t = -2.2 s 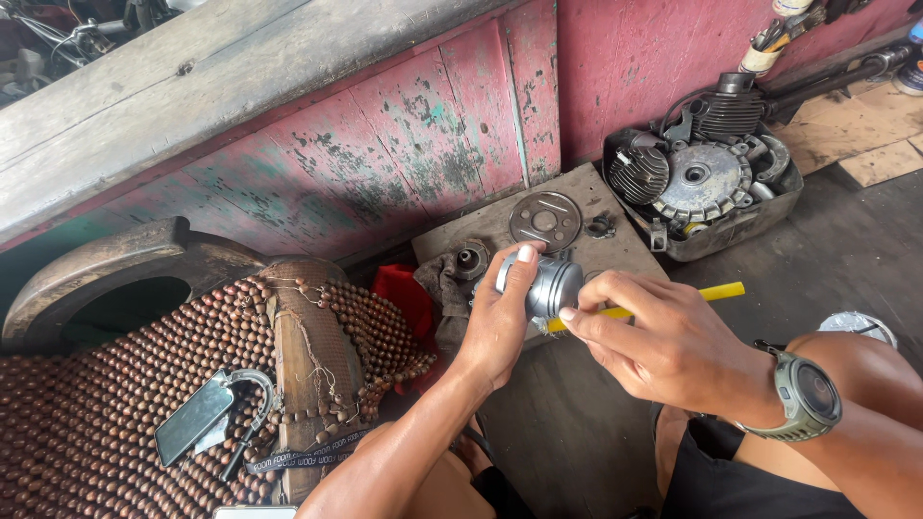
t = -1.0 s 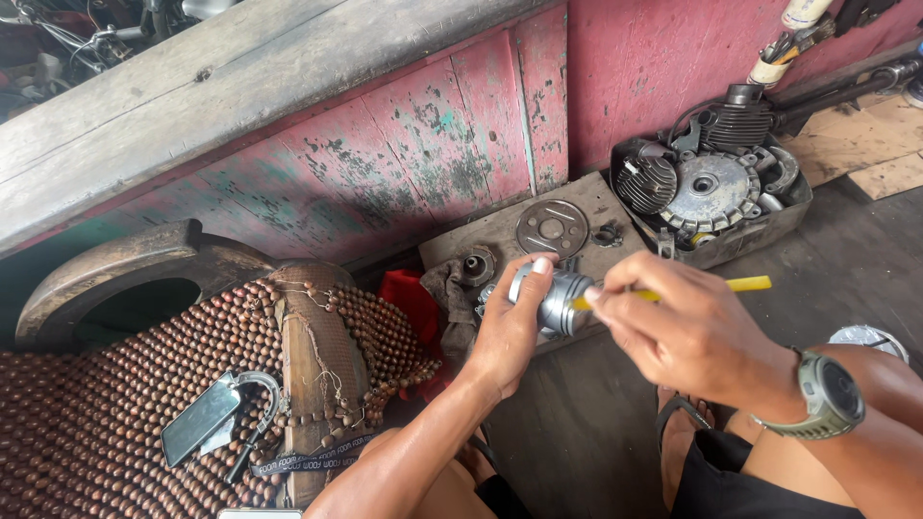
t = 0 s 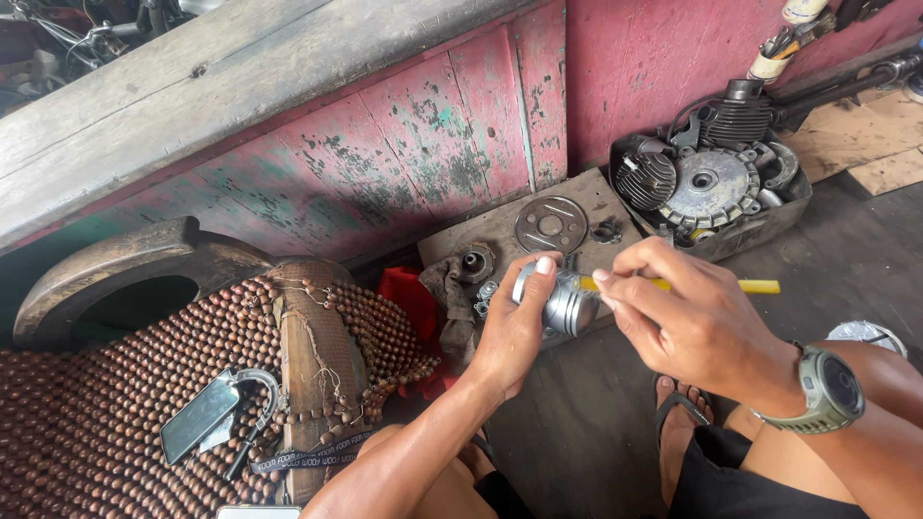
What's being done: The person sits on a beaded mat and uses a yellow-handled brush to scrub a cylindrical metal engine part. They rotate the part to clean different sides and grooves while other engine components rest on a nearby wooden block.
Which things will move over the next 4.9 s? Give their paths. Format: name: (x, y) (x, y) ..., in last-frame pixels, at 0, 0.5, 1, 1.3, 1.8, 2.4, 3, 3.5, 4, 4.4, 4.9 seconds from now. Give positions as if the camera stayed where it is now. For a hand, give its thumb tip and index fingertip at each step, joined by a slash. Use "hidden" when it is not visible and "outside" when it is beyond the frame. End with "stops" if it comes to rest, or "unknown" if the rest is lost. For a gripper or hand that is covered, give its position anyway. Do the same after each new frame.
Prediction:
yellow-handled brush: (662, 284) (661, 285) (645, 291) (642, 296) (634, 306) (658, 284) (626, 317) (651, 297) (641, 310) (638, 314) (666, 284)
right hand: (610, 291)/(607, 286) (606, 292)/(611, 291) (598, 303)/(595, 296) (599, 312)/(593, 305) (595, 324)/(582, 310) (606, 288)/(600, 284) (578, 329)/(576, 326) (597, 307)/(600, 304) (598, 323)/(585, 313) (600, 328)/(583, 319) (609, 295)/(606, 289)

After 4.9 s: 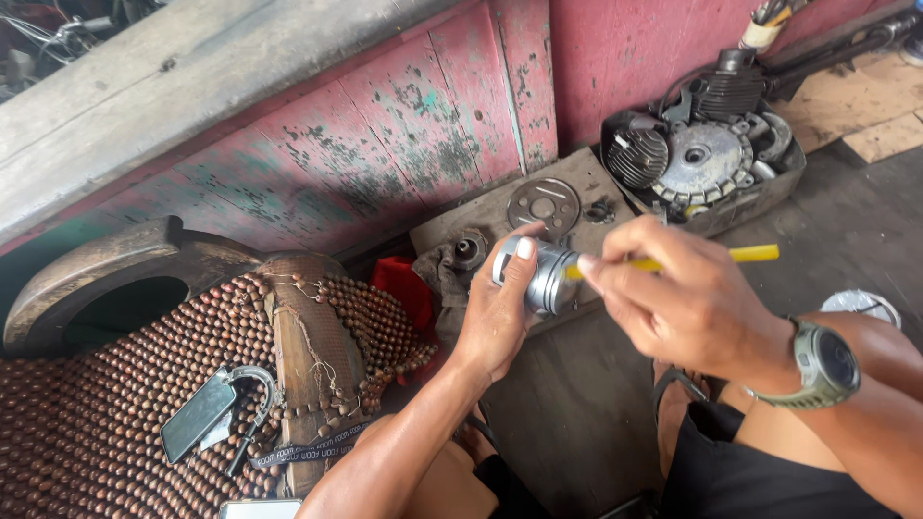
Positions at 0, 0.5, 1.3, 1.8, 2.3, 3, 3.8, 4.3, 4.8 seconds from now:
yellow-handled brush: (652, 264) (699, 229) (630, 287) (661, 256) (622, 300) (628, 293) (621, 299) (625, 291) (647, 272)
left hand: (531, 245)/(545, 228) (513, 240)/(547, 229) stops
right hand: (595, 277)/(592, 272) (636, 229)/(640, 227) (590, 293)/(574, 287) (605, 259)/(603, 263) (576, 305)/(574, 299) (579, 300)/(573, 291) (579, 310)/(565, 294) (584, 295)/(564, 277) (613, 267)/(584, 252)

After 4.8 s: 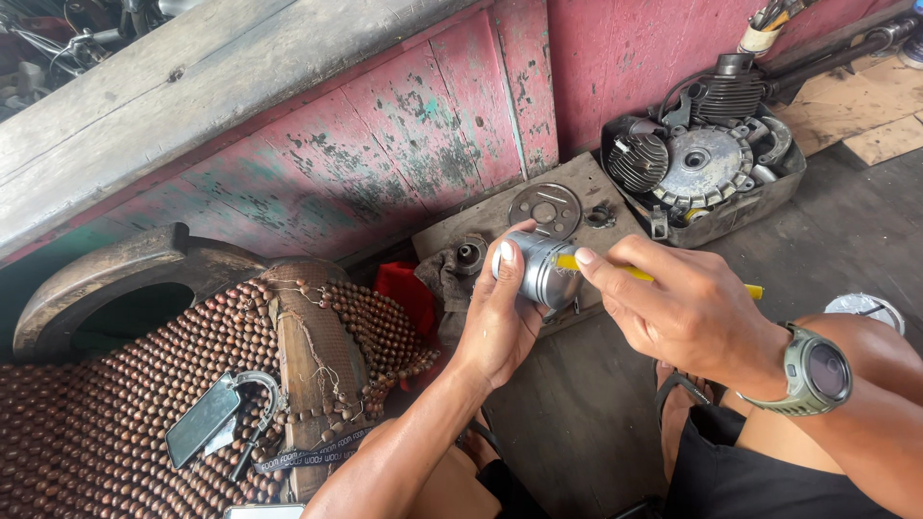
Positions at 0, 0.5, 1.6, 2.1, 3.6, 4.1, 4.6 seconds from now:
yellow-handled brush: (645, 275) (624, 301) (632, 292) (620, 304) (616, 308) (635, 287) (642, 280)
right hand: (612, 271)/(583, 256) (581, 306)/(564, 288) (597, 293)/(572, 275) (583, 310)/(561, 295) (572, 318)/(563, 305) (599, 290)/(574, 278) (604, 280)/(582, 266)

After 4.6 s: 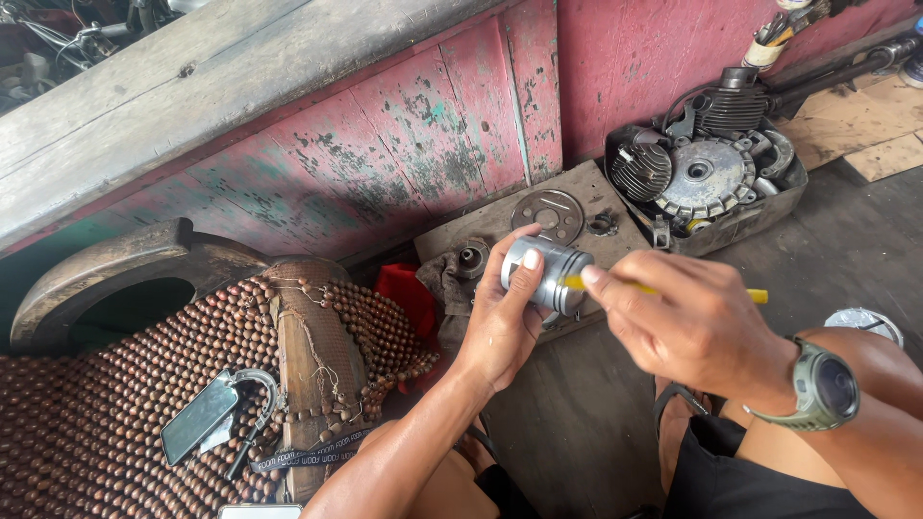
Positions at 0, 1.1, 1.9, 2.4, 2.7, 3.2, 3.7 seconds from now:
yellow-handled brush: (650, 288) (648, 286) (639, 299) (645, 294) (649, 287) (649, 290) (627, 313)
right hand: (612, 288)/(591, 273) (614, 285)/(586, 275) (599, 303)/(580, 293) (603, 296)/(586, 284) (608, 286)/(592, 275) (600, 295)/(589, 281) (589, 318)/(574, 310)

